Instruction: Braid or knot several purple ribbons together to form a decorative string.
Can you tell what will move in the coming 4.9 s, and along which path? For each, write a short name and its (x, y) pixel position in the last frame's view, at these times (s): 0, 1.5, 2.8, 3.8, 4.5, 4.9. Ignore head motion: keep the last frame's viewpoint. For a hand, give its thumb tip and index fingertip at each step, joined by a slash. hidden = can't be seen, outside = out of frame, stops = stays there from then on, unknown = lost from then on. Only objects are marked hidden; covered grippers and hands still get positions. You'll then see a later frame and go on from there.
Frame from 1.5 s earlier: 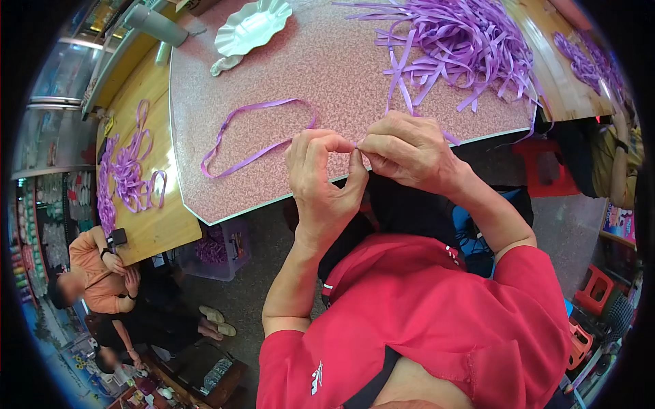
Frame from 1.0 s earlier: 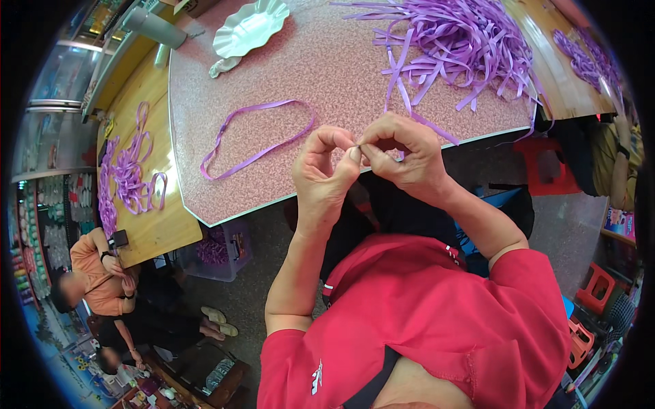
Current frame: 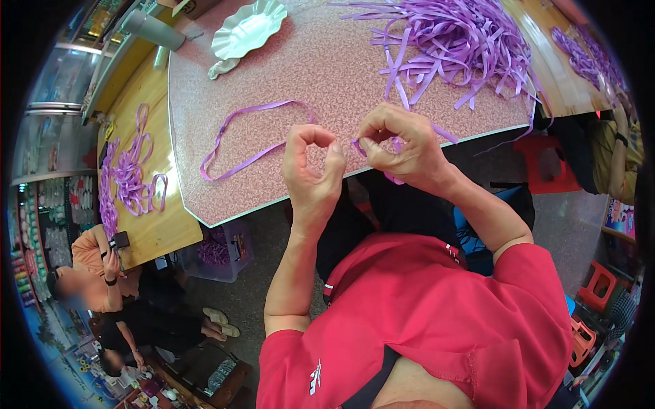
left hand: (339, 146)/(329, 141) (355, 153)/(347, 147) (353, 152)/(349, 148) (359, 145)/(352, 140) (358, 147)/(359, 138) (337, 147)/(336, 143)
right hand: (367, 146)/(368, 139) (368, 150)/(369, 142) (366, 132)/(360, 142) (371, 137)/(360, 144) (369, 143)/(366, 146) (360, 156)/(363, 150)

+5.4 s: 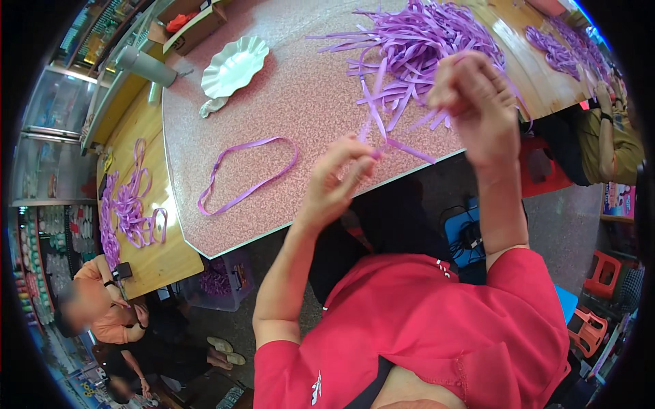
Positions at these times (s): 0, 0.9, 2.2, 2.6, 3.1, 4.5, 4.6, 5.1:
purple satin ribbon: (377, 153) (347, 72) (324, 83) (324, 83) (324, 82) (299, 100) (298, 99) (278, 106)
left hand: (370, 166)/(373, 154) (313, 88)/(311, 86) (316, 89)/(313, 87) (317, 89)/(313, 86) (319, 86)/(313, 85) (263, 125)/(261, 130) (263, 123)/(261, 130) (271, 113)/(274, 121)
right hand: (471, 68)/(450, 60) (473, 1)/outside (331, 85)/(318, 75) (331, 85)/(319, 76) (332, 82)/(320, 76) (344, 79)/(333, 77) (343, 76)/(331, 75) (297, 103)/(277, 91)

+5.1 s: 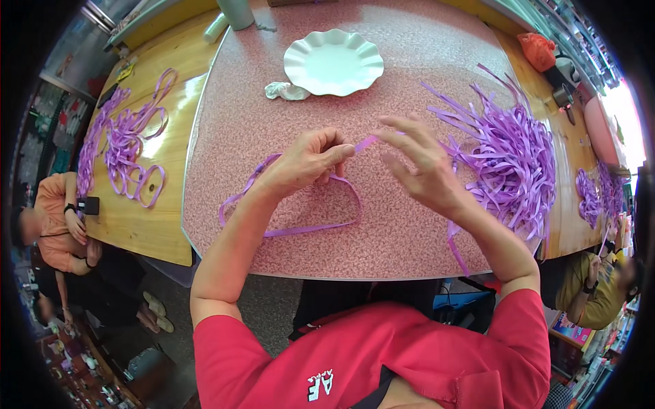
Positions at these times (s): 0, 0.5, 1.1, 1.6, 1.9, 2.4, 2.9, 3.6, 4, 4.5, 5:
purple satin ribbon: (363, 144) (368, 152) (356, 144) (372, 151) (359, 149) (380, 146) (380, 136) (355, 148) (346, 151) (349, 162) (358, 171)
left hand: (354, 149)/(348, 156) (352, 148)/(349, 154) (349, 149)/(348, 142) (350, 154)/(354, 142) (345, 152)/(347, 145) (332, 104)/(313, 74) (353, 148)/(364, 122) (345, 150)/(346, 141) (328, 159)/(330, 153) (342, 175)/(341, 168) (356, 193)/(357, 188)
right hand: (387, 156)/(378, 133) (360, 157)/(358, 147) (362, 149)/(363, 143) (360, 152)/(360, 150) (356, 153)/(355, 150) (359, 141)/(362, 142) (362, 135)/(360, 134) (354, 152)/(355, 150) (360, 152)/(358, 141) (358, 173)/(359, 175) (358, 170)/(356, 180)

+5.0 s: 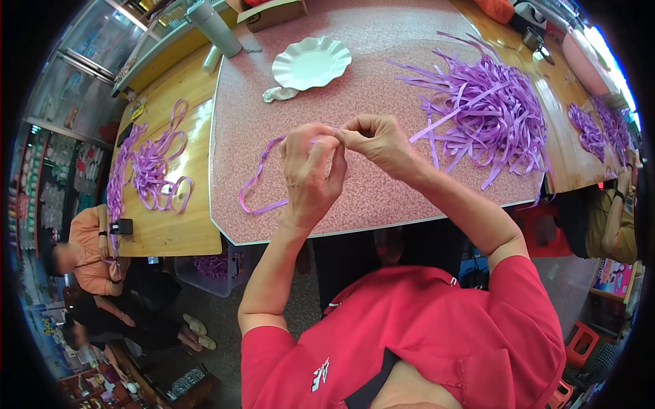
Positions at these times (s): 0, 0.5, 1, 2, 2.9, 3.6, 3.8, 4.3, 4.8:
purple satin ribbon: (337, 131) (342, 142) (346, 140) (355, 135) (363, 138) (374, 146) (376, 146) stops
left hand: (340, 149)/(337, 142) (329, 135)/(335, 133) (342, 143)/(339, 135) (352, 140)/(350, 139) (358, 143)/(353, 138) (369, 152)/(365, 144) (370, 151)/(366, 145) (375, 155)/(370, 148) (376, 154)/(372, 148)
right hand: (336, 130)/(340, 141) (350, 146)/(347, 138) (354, 148)/(354, 138) (361, 130)/(360, 141) (369, 143)/(368, 136) (380, 148)/(380, 146) (381, 149)/(382, 146) stops

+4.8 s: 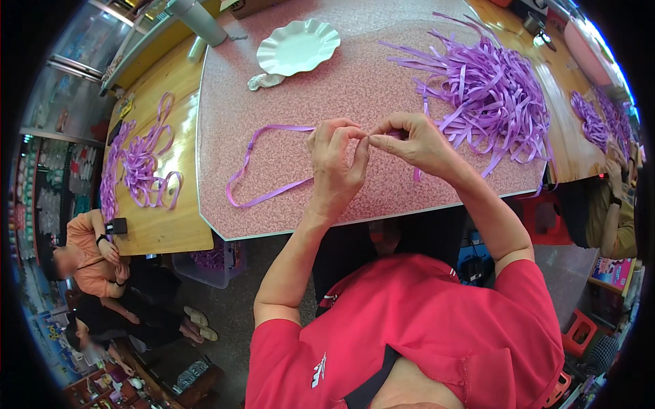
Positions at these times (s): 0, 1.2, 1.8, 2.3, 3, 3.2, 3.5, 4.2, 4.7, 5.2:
purple satin ribbon: (370, 135) (346, 160) (375, 136) (377, 125) (368, 138) (366, 135) (367, 140) (355, 118) (382, 124) (393, 123)
left hand: (367, 141)/(362, 135) (338, 167)/(336, 163) (282, 156)/(281, 158) (290, 145)/(262, 123) (402, 166)/(411, 140) (398, 168)/(406, 143) (392, 174)/(393, 166) (205, 164)/(205, 167) (203, 131)/(188, 125) (454, 140)/(456, 118)
right hand: (373, 139)/(375, 137) (359, 166)/(358, 161) (467, 104)/(465, 96) (471, 103)/(472, 93) (408, 158)/(402, 164) (408, 160)/(404, 165) (416, 170)/(424, 172) (510, 106)/(510, 115) (513, 113)/(507, 111) (484, 137)/(469, 127)

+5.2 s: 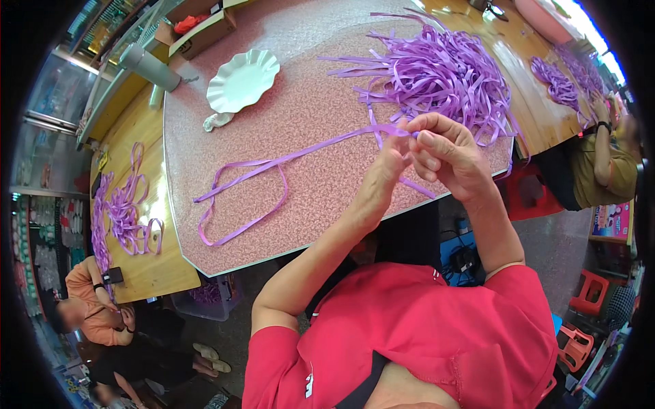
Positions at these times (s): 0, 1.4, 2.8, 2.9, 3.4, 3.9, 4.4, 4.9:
purple satin ribbon: (333, 141) (347, 163) (343, 154) (347, 158) (356, 163) (356, 164) (348, 161) (352, 160)
left hand: (396, 144)/(402, 118) (285, 152)/(302, 136) (340, 163)/(339, 157) (346, 166)/(345, 161) (356, 173)/(357, 168) (350, 173)/(352, 164) (341, 168)/(345, 156) (345, 172)/(350, 162)
right hand: (425, 133)/(409, 126) (474, 99)/(467, 79) (354, 148)/(354, 144) (359, 150)/(358, 144) (370, 159)/(365, 153) (368, 160)/(368, 159) (359, 164)/(352, 153) (359, 160)/(353, 153)

